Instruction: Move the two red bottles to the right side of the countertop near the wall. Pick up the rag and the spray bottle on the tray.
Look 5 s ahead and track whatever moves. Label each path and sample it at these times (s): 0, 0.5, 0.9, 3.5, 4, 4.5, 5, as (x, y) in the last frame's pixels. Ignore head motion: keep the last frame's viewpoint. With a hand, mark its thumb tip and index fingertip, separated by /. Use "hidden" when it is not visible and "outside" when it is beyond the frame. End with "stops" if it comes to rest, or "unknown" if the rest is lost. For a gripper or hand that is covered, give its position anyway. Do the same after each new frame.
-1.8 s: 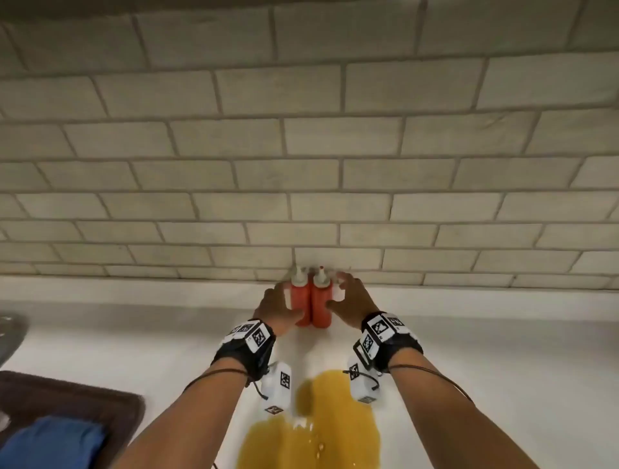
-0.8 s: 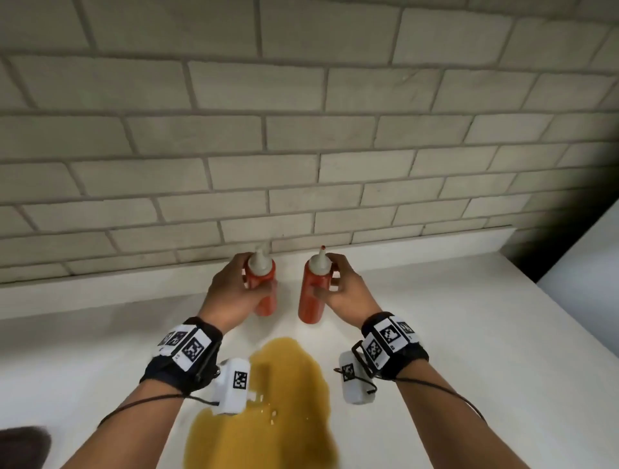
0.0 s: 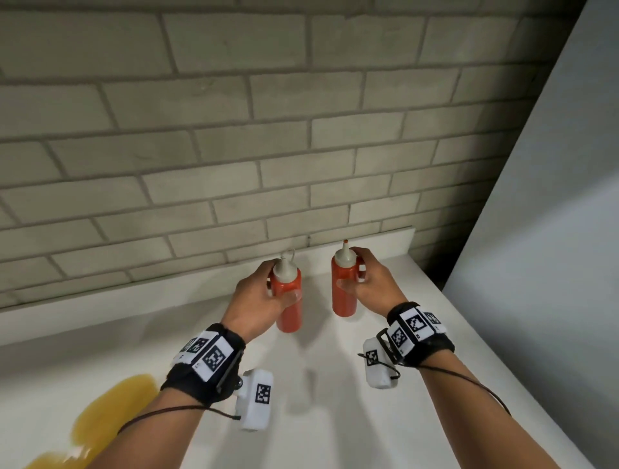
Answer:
red squeeze bottle: (287, 298) (327, 262) (326, 258) hidden hidden hidden hidden
red squeeze bottle: (344, 283) (356, 259) (348, 255) hidden hidden hidden hidden
left hand: (298, 292)/(288, 265) (338, 260)/(326, 243) (335, 257)/(322, 235) unknown
right hand: (339, 281)/(345, 252) (352, 256)/(356, 238) (345, 253)/(348, 237) unknown

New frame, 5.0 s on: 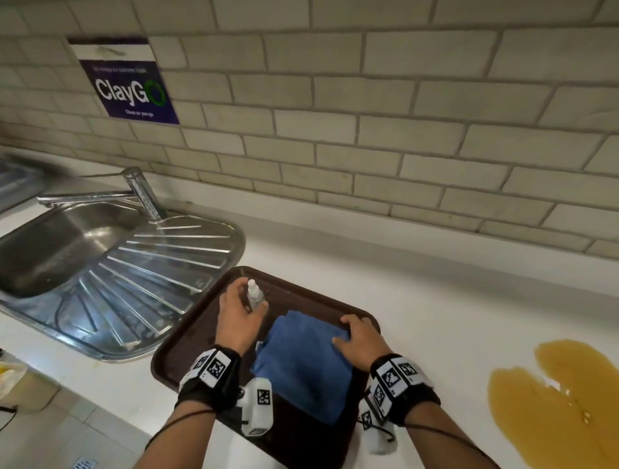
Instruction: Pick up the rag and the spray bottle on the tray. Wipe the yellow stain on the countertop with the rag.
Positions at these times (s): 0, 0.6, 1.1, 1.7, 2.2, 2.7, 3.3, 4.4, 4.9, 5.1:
blue rag: (304, 363) (298, 360) (344, 376) outside outside outside outside outside (610, 378) (613, 410)
small clear spray bottle: (255, 296) (262, 299) (299, 337) (421, 428) (470, 428) (471, 388) (500, 343) (510, 394) (497, 369) (493, 363)
left hand: (265, 305)/(249, 280) (269, 305)/(270, 291) (307, 340)/(312, 304) (458, 461)/(483, 427) (518, 461)/(536, 434) (510, 405)/(521, 377) (535, 355)/(545, 336) (566, 411)/(565, 375) (546, 381)/(541, 345) (537, 374)/(534, 338)
right hand: (333, 337)/(340, 318) (330, 350)/(331, 347) (370, 350)/(369, 345) outside outside outside outside outside (576, 381)/(572, 348) (593, 426)/(570, 383)

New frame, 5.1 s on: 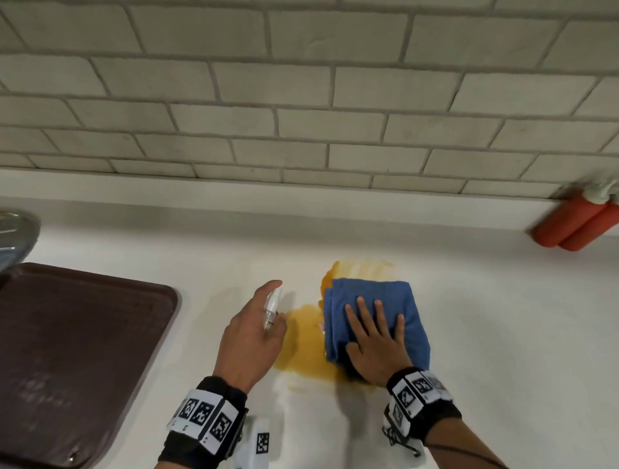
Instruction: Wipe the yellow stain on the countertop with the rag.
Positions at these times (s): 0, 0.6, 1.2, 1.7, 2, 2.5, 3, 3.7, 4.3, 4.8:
blue rag: (374, 324) (346, 288) (332, 301) (329, 276) (318, 289) (310, 263) (302, 288) (344, 307) (413, 400) (360, 366)
small clear spray bottle: (271, 310) (257, 315) (253, 314) (246, 309) (250, 304) (240, 305) (231, 307) (213, 342) (263, 356) (236, 371)
left hand: (282, 315)/(281, 282) (268, 319)/(267, 286) (264, 319)/(265, 286) (257, 311)/(256, 279) (261, 307)/(262, 277) (252, 307)/(250, 276) (242, 310)/(241, 278) (227, 345)/(229, 312) (274, 365)/(280, 330) (249, 377)/(253, 340)
right hand: (349, 344)/(348, 309) (320, 302)/(319, 274) (321, 319)/(306, 288) (313, 300)/(302, 264) (299, 293)/(302, 264) (288, 267)/(293, 240) (282, 297)/(281, 266) (325, 311)/(325, 282) (387, 398)/(396, 359) (330, 368)/(339, 330)

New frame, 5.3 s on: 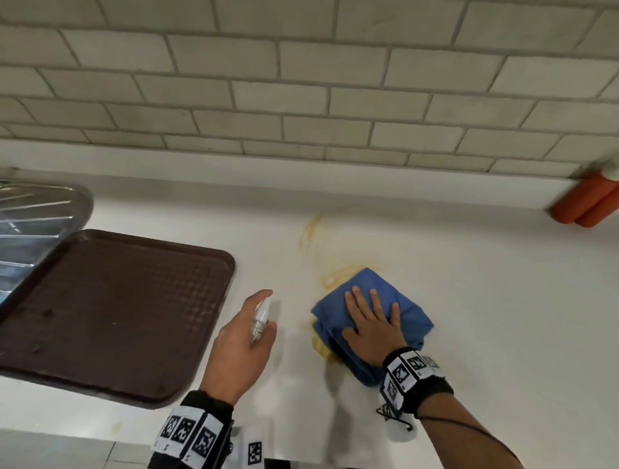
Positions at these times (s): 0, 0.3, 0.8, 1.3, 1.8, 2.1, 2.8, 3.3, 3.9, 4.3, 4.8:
blue rag: (371, 324) (327, 335) (326, 328) (357, 279) (388, 251) (354, 233) (340, 250) (307, 256) (368, 236) (432, 289) (369, 237)
small clear spray bottle: (260, 320) (259, 313) (261, 303) (266, 279) (282, 272) (270, 272) (254, 272) (259, 264) (267, 258) (292, 260) (270, 258)
left hand: (273, 323)/(273, 291) (269, 315)/(270, 284) (270, 306)/(271, 275) (277, 276)/(276, 253) (292, 270)/(292, 254) (281, 269)/(280, 249) (267, 268)/(263, 248) (270, 263)/(268, 243) (280, 256)/(278, 237) (304, 260)/(303, 240) (282, 257)/(281, 238)
right hand: (344, 327)/(348, 294) (302, 350)/(298, 312) (302, 340)/(297, 303) (334, 283)/(338, 253) (362, 253)/(367, 229) (330, 235)/(331, 214) (320, 255)/(319, 231) (290, 271)/(277, 254) (355, 236)/(353, 216) (413, 287)/(416, 261) (342, 236)/(346, 219)

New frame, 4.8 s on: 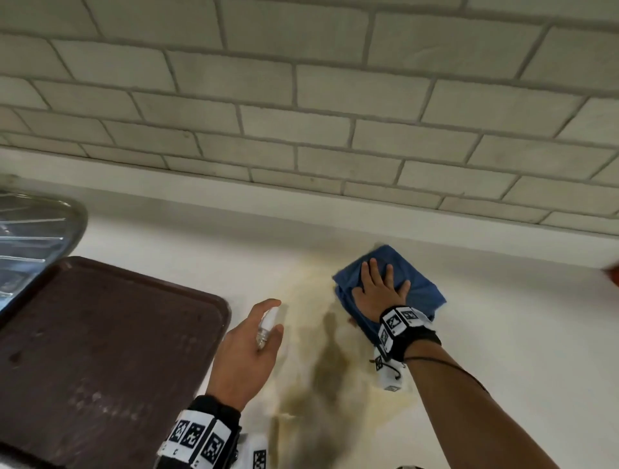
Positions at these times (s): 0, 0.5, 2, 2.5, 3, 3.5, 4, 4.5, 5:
blue rag: (387, 291) (335, 316) (364, 349) (372, 308) (314, 294) (321, 287) (322, 359) (359, 391) (445, 371)
small clear spray bottle: (266, 327) (252, 334) (238, 386) (242, 356) (227, 332) (211, 355) (230, 357) (253, 356) (277, 377)
left hand: (281, 326)/(281, 301) (267, 331)/(266, 305) (258, 385)/(256, 355) (260, 356)/(259, 325) (243, 332)/(242, 305) (228, 354)/(226, 324) (246, 357)/(249, 327) (271, 358)/(275, 328) (296, 375)/(299, 344)
right hand: (355, 287)/(362, 264) (309, 349)/(305, 313) (401, 334)/(402, 317) (338, 328)/(350, 296) (277, 315)/(287, 297) (283, 305)/(296, 278) (281, 395)/(292, 363) (317, 433)/(326, 395) (400, 388)/(410, 352)

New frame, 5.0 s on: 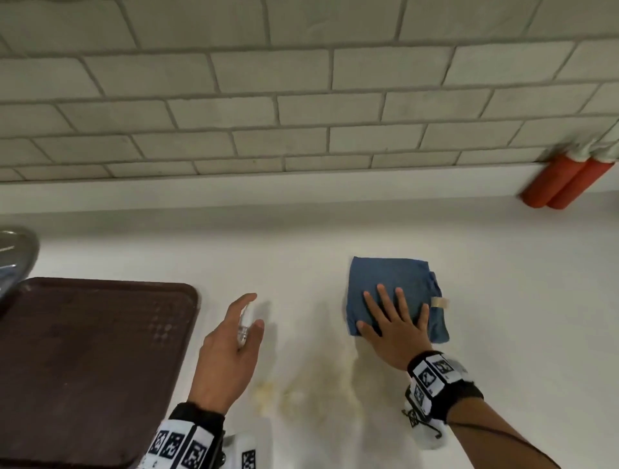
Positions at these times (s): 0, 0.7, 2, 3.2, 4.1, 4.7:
blue rag: (395, 299) (365, 305) (379, 395) (467, 311) (313, 255) (272, 275)
small clear spray bottle: (244, 326) (270, 354) (188, 396) (331, 235) (198, 278) (173, 293)
left hand: (260, 322)/(259, 296) (285, 350)/(280, 321) (206, 393)/(210, 365) (336, 237)/(337, 222) (209, 278)/(203, 252) (185, 292)/(179, 266)
right hand: (360, 321)/(366, 293) (329, 339)/(331, 309) (337, 416)/(355, 371) (429, 330)/(430, 299) (282, 280)/(284, 256) (239, 310)/(242, 281)

